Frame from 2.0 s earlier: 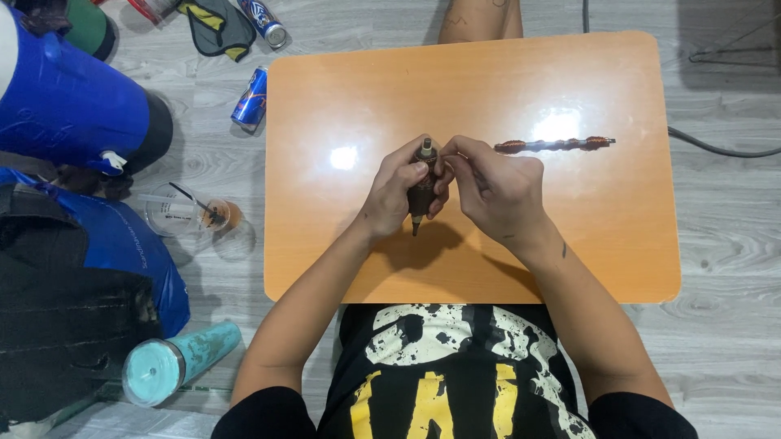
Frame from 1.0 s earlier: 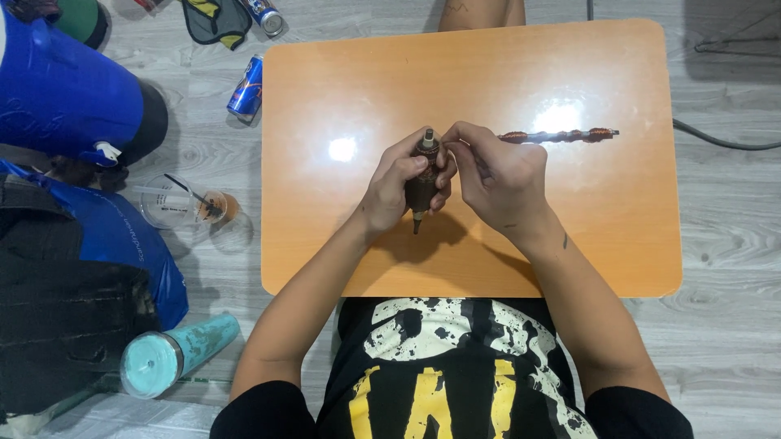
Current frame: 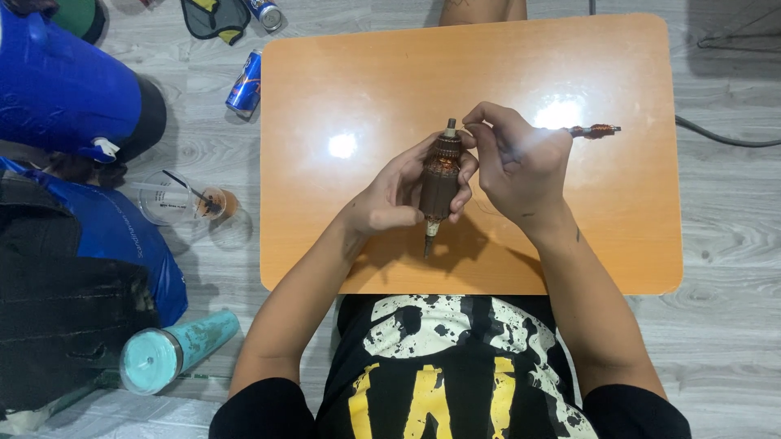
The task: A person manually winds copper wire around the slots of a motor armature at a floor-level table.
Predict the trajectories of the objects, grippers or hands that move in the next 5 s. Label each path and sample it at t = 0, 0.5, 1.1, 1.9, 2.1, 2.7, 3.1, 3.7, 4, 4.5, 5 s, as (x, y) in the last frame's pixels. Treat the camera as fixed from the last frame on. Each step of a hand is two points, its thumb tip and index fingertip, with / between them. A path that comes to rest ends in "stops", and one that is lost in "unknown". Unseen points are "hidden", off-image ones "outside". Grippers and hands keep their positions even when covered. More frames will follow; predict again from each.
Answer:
motor armature with copper windings: (439, 184) (437, 181) (430, 183) (421, 174) (421, 173) (421, 172) (422, 171) (423, 168) (423, 165) (421, 155) (417, 149)
thin copper wire strand: (465, 126) (463, 125) (452, 133) (444, 147) (444, 146) (447, 147) (442, 152) (431, 156) (429, 157) (430, 162) (431, 175)
left hand: (428, 219)/(472, 137) (424, 216)/(469, 137) (436, 154)/(458, 162) (419, 134)/(442, 147) (418, 132)/(441, 145) (419, 134)/(439, 147) (418, 132)/(441, 145) (416, 126)/(436, 137) (416, 125)/(436, 133) (406, 113)/(427, 120) (394, 108)/(418, 111)
right hand: (476, 114)/(465, 116) (476, 114)/(465, 117) (464, 126)/(453, 125) (454, 137)/(442, 139) (454, 136)/(442, 138) (456, 135)/(444, 138) (448, 147)/(437, 142) (440, 155)/(430, 148) (439, 156)/(432, 149) (439, 159)/(433, 160) (439, 179)/(438, 177)

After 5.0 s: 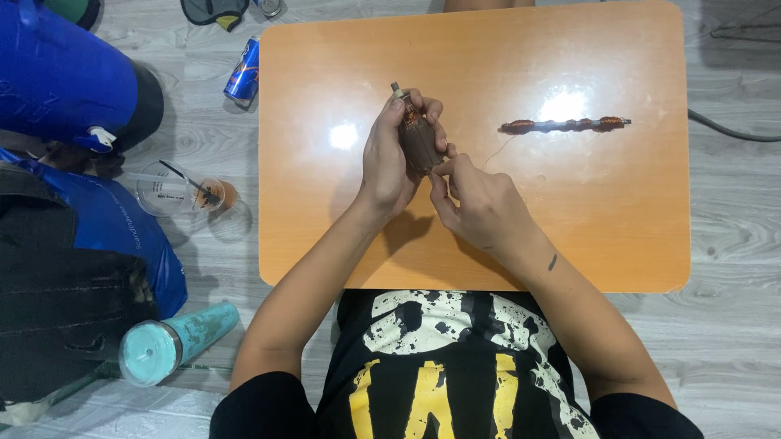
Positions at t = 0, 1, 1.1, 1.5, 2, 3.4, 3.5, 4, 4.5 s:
left hand: (395, 99)/(420, 102) (386, 101)/(413, 104) (379, 101)/(412, 103) (430, 158)/(420, 99) (433, 156)/(415, 97) (424, 157)/(421, 100) (424, 157)/(421, 101) (421, 166)/(425, 111) (419, 158)/(429, 99)
right hand: (442, 173)/(440, 171) (444, 176)/(439, 174) (442, 177)/(438, 176) (445, 176)/(441, 174) (448, 177)/(443, 175) (455, 167)/(449, 163) stops

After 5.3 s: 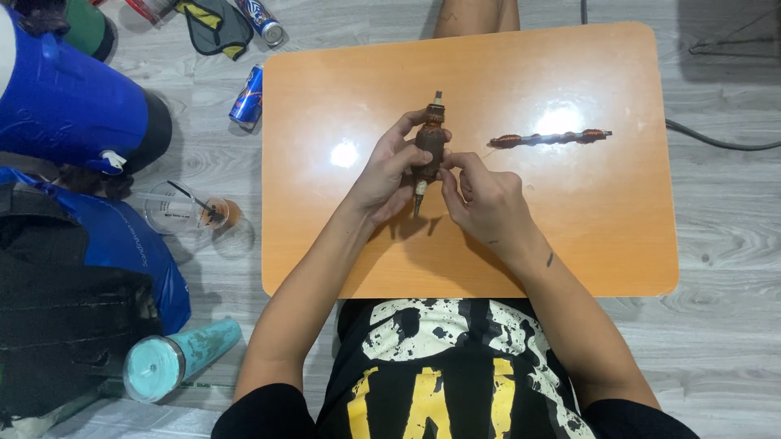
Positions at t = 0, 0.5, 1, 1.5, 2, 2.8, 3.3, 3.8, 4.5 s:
thin copper wire strand: (443, 167) (447, 165) (447, 165) (449, 162) (449, 161) (457, 154) (461, 150) stops
left hand: (426, 158)/(428, 114) (429, 149)/(445, 126) (427, 140)/(446, 121) (420, 160)/(444, 113) (417, 163)/(444, 111) (431, 160)/(441, 107) (439, 174)/(445, 107) (440, 179)/(448, 115) (435, 183)/(450, 120)
right hand: (451, 168)/(445, 167) (457, 167)/(448, 164) (456, 167)/(450, 164) (458, 163)/(452, 162) (460, 162)/(453, 161) (467, 156)/(462, 152) (471, 152)/(466, 149) (471, 148)/(465, 145) (472, 147)/(469, 143)

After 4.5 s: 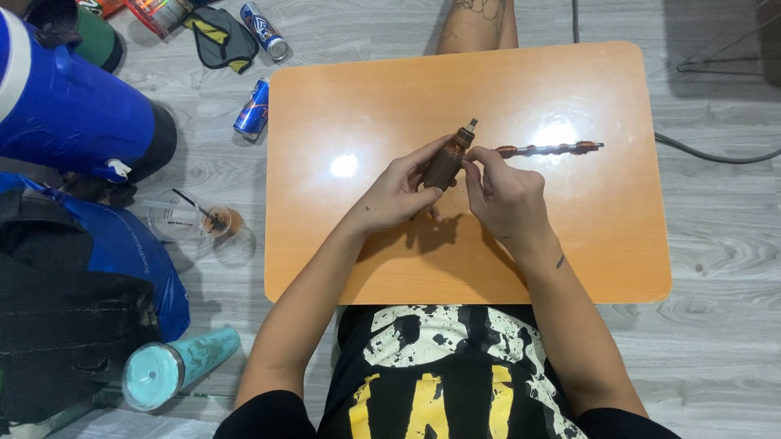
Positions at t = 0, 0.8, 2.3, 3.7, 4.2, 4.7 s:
motor armature with copper windings: (443, 167) (443, 172) (436, 190) (433, 200) (431, 203) (436, 205)
thin copper wire strand: (466, 160) (482, 147) (468, 170) (465, 183) (473, 176) (473, 175)
left hand: (437, 194)/(452, 135) (430, 198)/(458, 143) (431, 198)/(456, 167) (445, 212)/(457, 181) (442, 217)/(467, 175) (444, 222)/(473, 184)
right hand: (472, 160)/(469, 157) (488, 146)/(484, 145) (480, 167)/(473, 166) (472, 182)/(466, 180) (482, 175)/(479, 175) (481, 174)/(477, 175)

